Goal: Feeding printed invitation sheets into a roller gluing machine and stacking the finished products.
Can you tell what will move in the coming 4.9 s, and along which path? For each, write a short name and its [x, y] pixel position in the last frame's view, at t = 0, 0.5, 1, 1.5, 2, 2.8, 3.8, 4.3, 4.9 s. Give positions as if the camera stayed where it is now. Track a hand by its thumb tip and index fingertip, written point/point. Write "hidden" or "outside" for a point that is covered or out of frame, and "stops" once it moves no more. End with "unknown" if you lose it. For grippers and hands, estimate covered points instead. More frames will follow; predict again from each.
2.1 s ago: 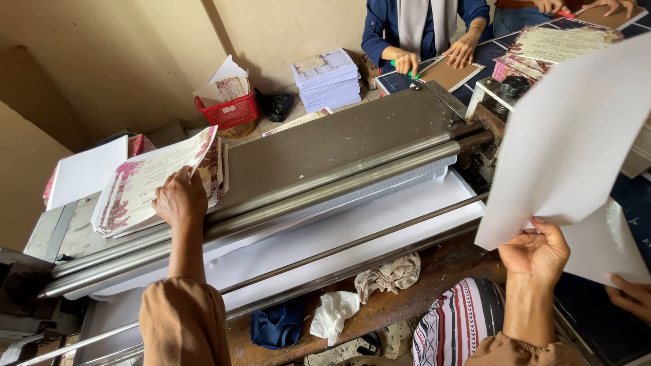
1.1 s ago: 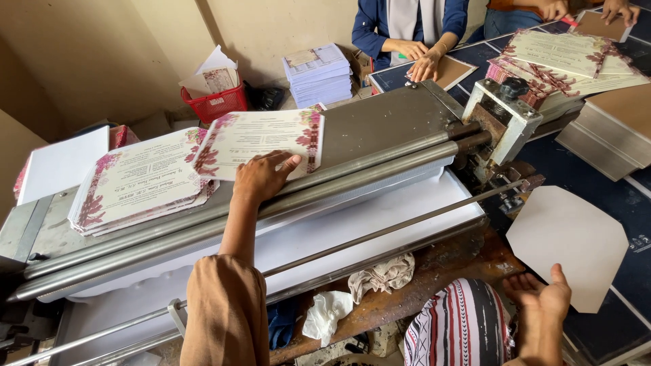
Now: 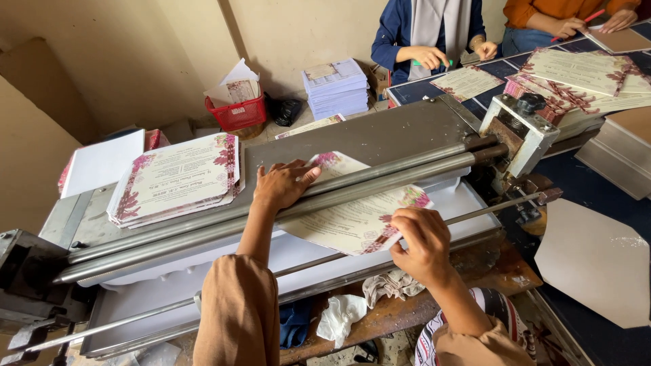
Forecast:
floral invitation sheet: [351, 203] [484, 178] [572, 204] [544, 242] [543, 236] [580, 209] [575, 252] stops
floral invitation sheet: [175, 176] [175, 176] [175, 176] [189, 168] [206, 161] [208, 164] stops
left hand: [320, 168]/[315, 170] [277, 166]/[261, 155] [144, 187]/[110, 190] [173, 189]/[140, 181] [221, 174]/[189, 163] [247, 174]/[243, 167] [300, 253]/[299, 237] [312, 295]/[328, 293] [303, 291]/[307, 294]
right hand: [397, 231]/[392, 229] [524, 222]/[547, 208] [538, 233]/[537, 224] [555, 215]/[532, 219] [552, 221]/[531, 222] [542, 238]/[544, 229] [565, 280]/[546, 284] [385, 283]/[417, 289] [418, 263]/[413, 266]

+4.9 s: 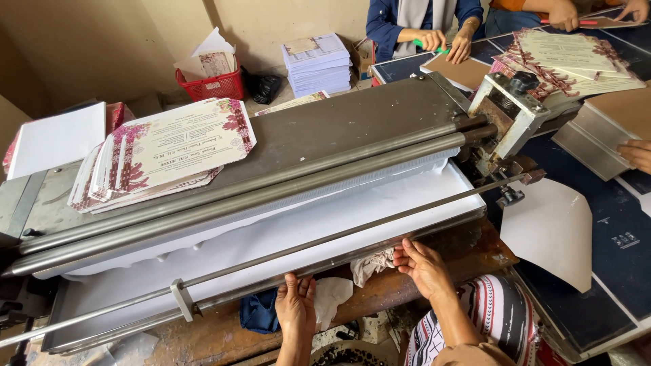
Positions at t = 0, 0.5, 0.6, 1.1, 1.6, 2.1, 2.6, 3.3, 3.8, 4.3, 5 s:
floral invitation sheet: [183, 144] [183, 144] [183, 144] [183, 144] [183, 144] [183, 144] [181, 142] [254, 127] stops
long metal glue tray: [275, 249] [276, 247] [275, 246] [280, 246] [287, 242] stops
left hand: [288, 275]/[292, 277] [285, 272]/[291, 275] [285, 272]/[291, 276] [287, 275]/[294, 273] [322, 215]/[320, 200] [269, 155]/[218, 123] [217, 144]/[214, 140] [292, 131]/[275, 128] [287, 132]/[273, 128] [285, 134]/[271, 129] [281, 133]/[270, 128]
right hand: [404, 244]/[399, 247] [404, 233]/[402, 243] [404, 233]/[403, 243] [400, 240]/[398, 247] [375, 257]/[402, 259] [392, 262]/[387, 267] [379, 267]/[386, 267] [361, 272]/[368, 271] [360, 274]/[367, 273] [356, 277]/[365, 277] [356, 280]/[363, 279]

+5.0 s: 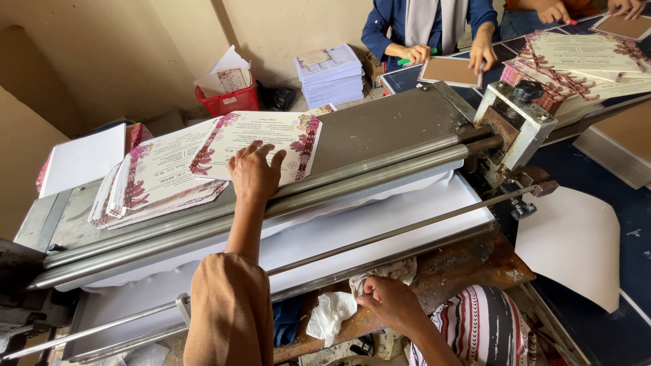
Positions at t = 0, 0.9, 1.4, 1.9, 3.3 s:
floral invitation sheet: [257, 146] [254, 148] [254, 148] [254, 148] [356, 216]
right hand: [359, 299]/[367, 298] [346, 312]/[355, 306] [349, 308]/[357, 303] [357, 274]/[359, 271] [434, 222]/[430, 223]

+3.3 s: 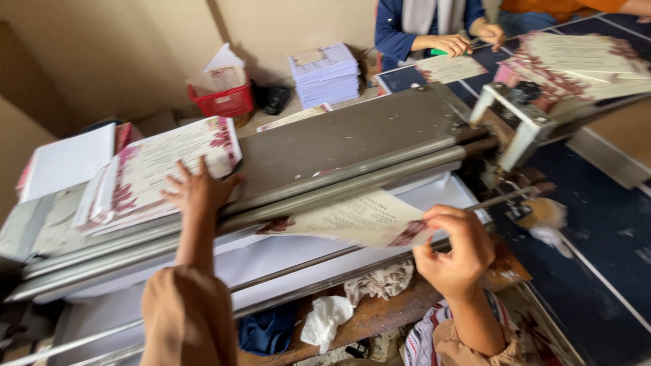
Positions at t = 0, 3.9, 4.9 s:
floral invitation sheet: [351, 219] [628, 173] hidden
floral invitation sheet: [171, 168] hidden [403, 221]
right hand: [431, 225]/[426, 227] [432, 241]/[426, 241] [495, 244]/[513, 241]

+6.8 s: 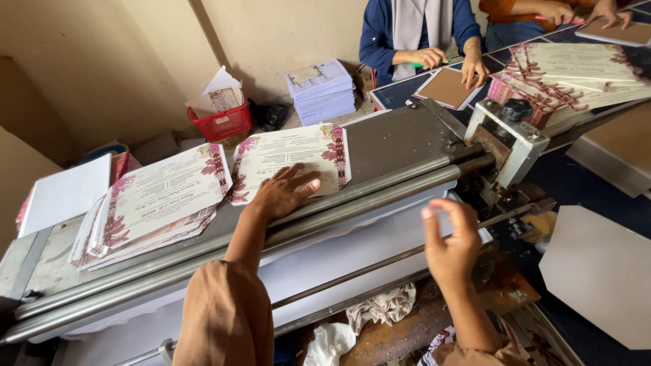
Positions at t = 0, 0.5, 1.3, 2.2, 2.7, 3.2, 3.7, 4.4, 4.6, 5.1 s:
floral invitation sheet: [290, 163] [318, 190] [524, 156] [579, 242] [607, 266] stops
floral invitation sheet: [166, 196] [166, 196] [162, 198] [160, 193] [217, 185] [264, 172] [309, 232] [478, 187] [511, 171] [614, 155]
floral invitation sheet: hidden hidden hidden hidden [135, 210] [135, 210] [135, 210] [135, 210] [136, 211] [182, 177]
left hand: [320, 183]/[319, 175] [305, 174]/[308, 181] [209, 184]/[196, 185] [212, 179]/[213, 166] [260, 176]/[242, 174] [282, 185]/[271, 177] [262, 177]/[262, 169] [232, 197]/[197, 179] [216, 186]/[199, 189] [194, 183]/[185, 184]
right hand: [426, 209]/[432, 204] [373, 229]/[375, 216] [542, 229]/[561, 219] [611, 260]/[603, 278] [536, 221]/[567, 222] [335, 251]/[342, 230] [352, 255]/[347, 254] [608, 284]/[626, 245] [615, 276]/[627, 281] [580, 256]/[594, 232]

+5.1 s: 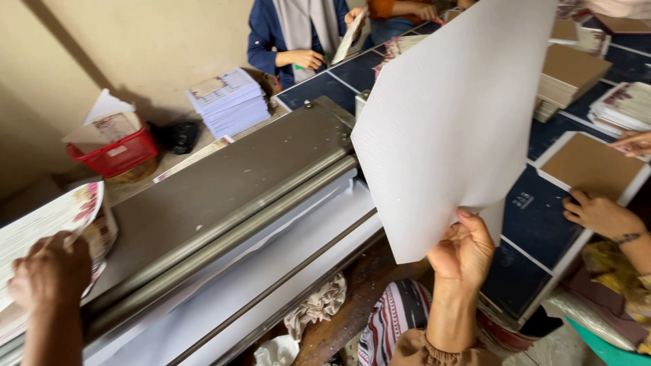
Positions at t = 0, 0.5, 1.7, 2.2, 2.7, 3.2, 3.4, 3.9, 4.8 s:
floral invitation sheet: [453, 127] [447, 123] [516, 140] [485, 200] stops
floral invitation sheet: [41, 236] [63, 224] [49, 233] [34, 245] [114, 216] [123, 216] [125, 215] [123, 215] [117, 217]
left hand: [74, 235]/[63, 239] [83, 239]/[71, 234] [83, 240]/[71, 234] [94, 232]/[85, 231] [152, 223]/[152, 202] [135, 219]/[115, 214] stops
right hand: [458, 213]/[465, 190] [456, 209]/[462, 196] [505, 216]/[512, 213] [497, 215]/[492, 225] [340, 231]/[355, 210] [298, 260]/[307, 240] [298, 259]/[306, 242] [297, 259]/[305, 246] [294, 262]/[299, 253]

